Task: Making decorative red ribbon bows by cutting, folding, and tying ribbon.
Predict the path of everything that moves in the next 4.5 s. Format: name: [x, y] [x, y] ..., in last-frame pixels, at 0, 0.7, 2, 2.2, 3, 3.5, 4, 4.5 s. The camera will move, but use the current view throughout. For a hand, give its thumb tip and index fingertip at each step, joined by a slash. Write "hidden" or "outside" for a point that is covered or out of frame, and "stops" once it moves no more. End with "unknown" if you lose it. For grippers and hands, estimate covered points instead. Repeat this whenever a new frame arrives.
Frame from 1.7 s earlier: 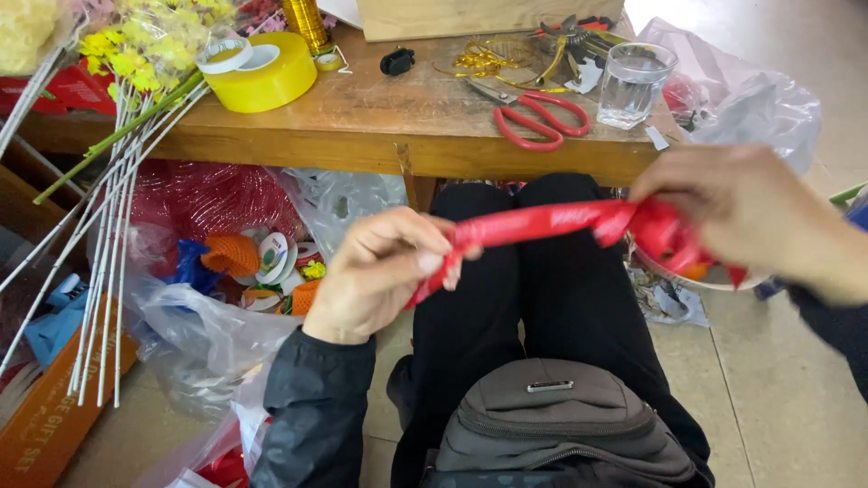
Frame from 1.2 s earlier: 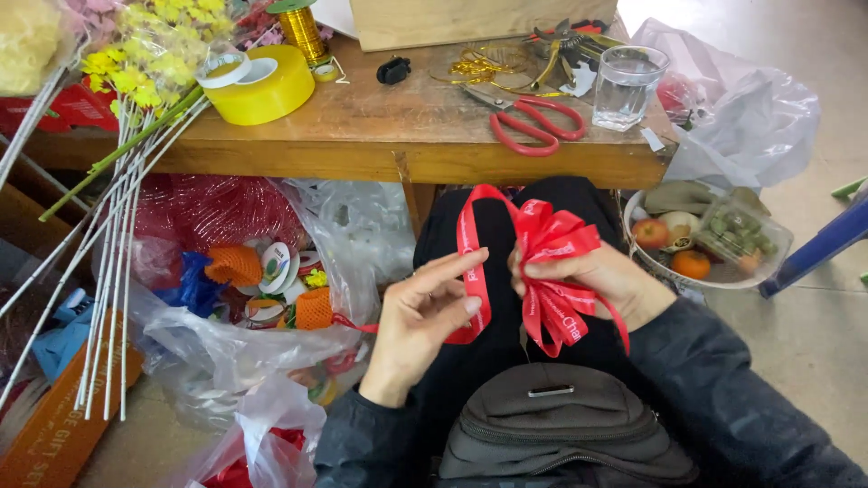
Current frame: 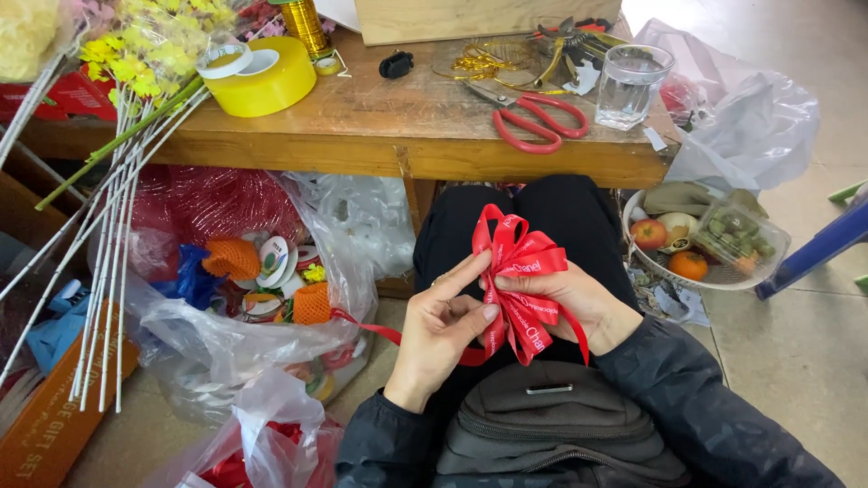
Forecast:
red ribbon bow: [518, 282] [518, 283] [603, 256] [574, 265] [513, 283] [513, 281] [498, 270] [497, 277]
left hand: [498, 311]/[483, 254] [495, 311]/[485, 253] [386, 259]/[393, 230] [441, 239]/[430, 222] [478, 297]/[466, 244] [481, 299]/[469, 253] [482, 274]/[466, 254] [487, 281]/[475, 271]
right hand: [491, 275]/[493, 255] [493, 278]/[496, 262] [581, 253]/[584, 237] [537, 266]/[539, 250] [492, 285]/[493, 261] [479, 277]/[482, 259] [482, 273]/[490, 228] [492, 275]/[500, 234]

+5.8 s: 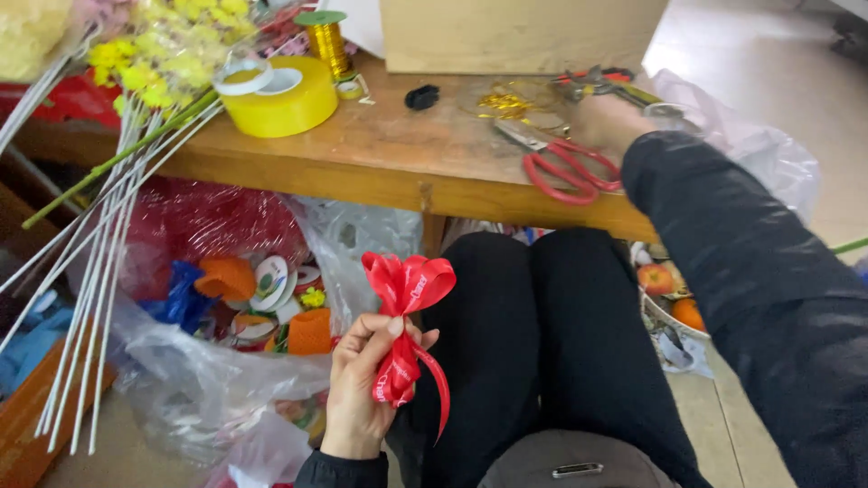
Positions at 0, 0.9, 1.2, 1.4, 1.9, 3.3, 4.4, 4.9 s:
red ribbon bow: [404, 319] [420, 316] [420, 321] [434, 324] [428, 322] [454, 340] [449, 355] [456, 353]
single gold twist tie: hidden hidden [525, 273] [490, 317] [479, 322] [508, 345] [523, 312] [515, 305]
bundle of gold twist ties: [506, 102] [538, 132] [531, 142] stops
left hand: [395, 322]/[396, 333] [413, 319]/[412, 329] [413, 331]/[409, 336] [430, 334]/[423, 335] [423, 331]/[417, 333] [454, 343]/[463, 326] [466, 335]/[469, 331] [467, 333]/[470, 323]
right hand: [581, 134]/[584, 131] [616, 131]/[611, 135] [579, 289]/[560, 282] [533, 331]/[514, 325] [519, 333]/[502, 324] [516, 344]/[506, 352] [554, 301]/[518, 286] [500, 330]/[493, 328]

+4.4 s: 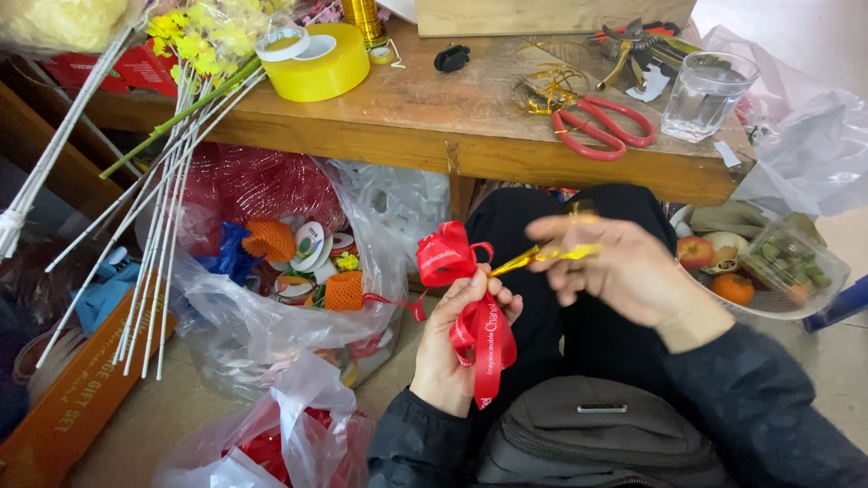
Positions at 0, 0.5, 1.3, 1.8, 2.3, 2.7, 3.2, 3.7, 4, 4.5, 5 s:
red ribbon bow: [464, 296] [472, 297] [504, 323] [552, 313] [480, 301] [499, 291] [496, 302] [503, 304] [499, 298] [502, 260] [516, 277]
single gold twist tie: [536, 256] [529, 251] [550, 283] [549, 223] [516, 276] [522, 288] [522, 290] [522, 293] [514, 294] [505, 263] [515, 277]
left hand: [481, 277]/[484, 274] [483, 278]/[487, 271] [517, 304]/[530, 297] [530, 295]/[531, 287] [495, 283]/[488, 270] [510, 289]/[478, 304] [508, 292]/[470, 303] [519, 303]/[473, 310] [502, 295]/[460, 308] [492, 273]/[485, 271] [522, 291]/[512, 281]
right hand: [566, 244]/[532, 233] [513, 273]/[508, 273] [521, 284]/[508, 278] [527, 249]/[522, 252] [509, 301]/[501, 275] [516, 270]/[521, 282] [521, 294]/[503, 284] [524, 284]/[517, 293] [534, 275]/[533, 285] [524, 289]/[509, 264] [543, 287]/[532, 280]

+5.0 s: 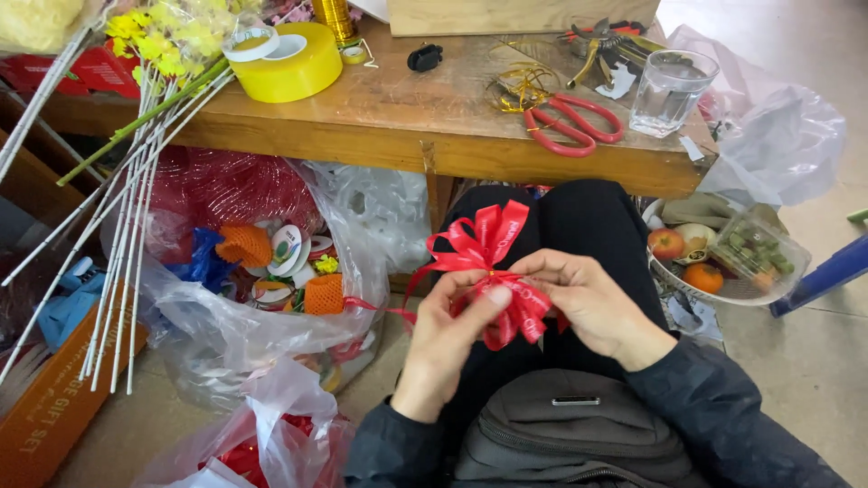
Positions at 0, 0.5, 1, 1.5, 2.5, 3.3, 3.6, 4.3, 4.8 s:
red ribbon bow: [492, 274] [499, 275] [519, 295] [520, 298] [497, 280] [504, 290] [507, 272] [572, 219] [495, 223]
single gold twist tie: [491, 274] [496, 279] [514, 294] hidden hidden hidden hidden [570, 219] [495, 227]
left hand: [498, 288]/[489, 278] [490, 286]/[494, 296] [495, 287]/[458, 264] [506, 273]/[501, 261] [495, 284]/[486, 275] [488, 284]/[489, 278] [471, 295]/[463, 277] [474, 326]/[473, 293] [489, 325]/[498, 313]
right hand: [519, 284]/[508, 277] [536, 274]/[511, 267] [522, 280]/[514, 286] [512, 282]/[518, 284] [526, 281]/[532, 240] [516, 269]/[513, 272] [527, 259]/[529, 264] [584, 200]/[571, 182] [583, 115]/[577, 112]

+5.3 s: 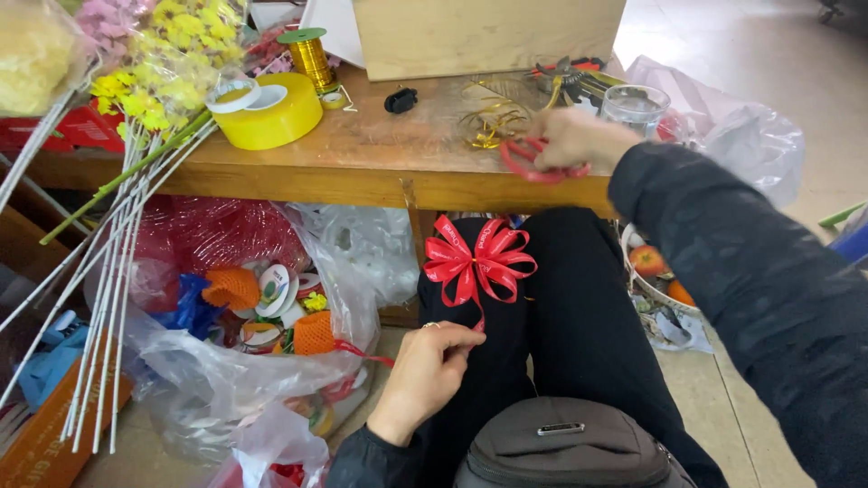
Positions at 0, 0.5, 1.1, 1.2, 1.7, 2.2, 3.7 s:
red ribbon bow: [476, 259] [476, 262] [495, 266] [482, 252] [464, 241] [466, 241] [436, 240]
red-handled scissors: [536, 156] [615, 145] [644, 318] [619, 334] [577, 342] [576, 344] [551, 326]
single gold twist tie: [475, 259] [475, 259] [472, 225] [471, 217] [469, 188] [471, 190] hidden
left hand: [461, 350]/[485, 343] [461, 353]/[480, 341] [496, 293]/[493, 239] [495, 274]/[481, 212] [493, 276]/[477, 206] [498, 275]/[475, 205] [472, 270]/[432, 208]
right hand: [539, 169]/[537, 151] [637, 137]/[623, 128] [643, 358]/[594, 282] [641, 348]/[570, 302] [597, 352]/[523, 310] [579, 352]/[524, 316] [561, 314]/[508, 326]

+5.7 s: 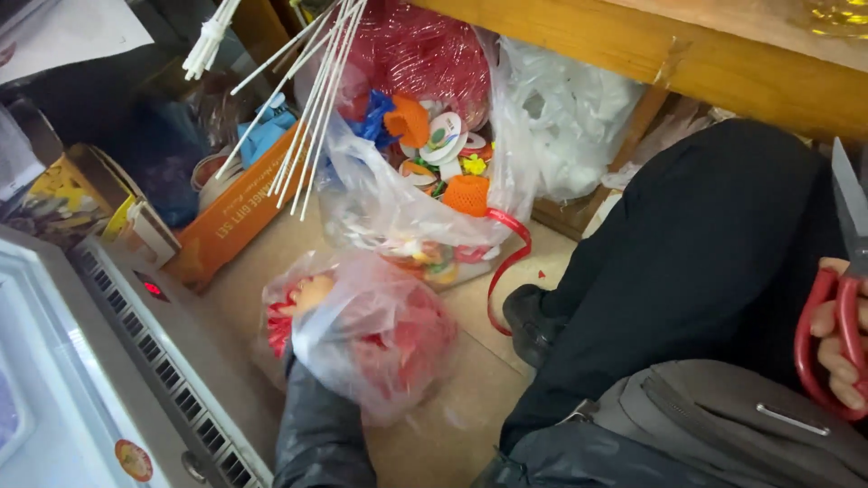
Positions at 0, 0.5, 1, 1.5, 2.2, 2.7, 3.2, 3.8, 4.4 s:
length of red printed ribbon: [510, 258] [510, 258] [510, 258] [518, 241] [571, 181] outside outside outside outside
left hand: [397, 285]/[394, 284] [319, 297]/[292, 296] [280, 189]/[255, 175] [528, 209]/[513, 222] [562, 132]/[563, 111] [837, 146]/[832, 59] [812, 154]/[825, 109] [853, 218]/[867, 192] outside

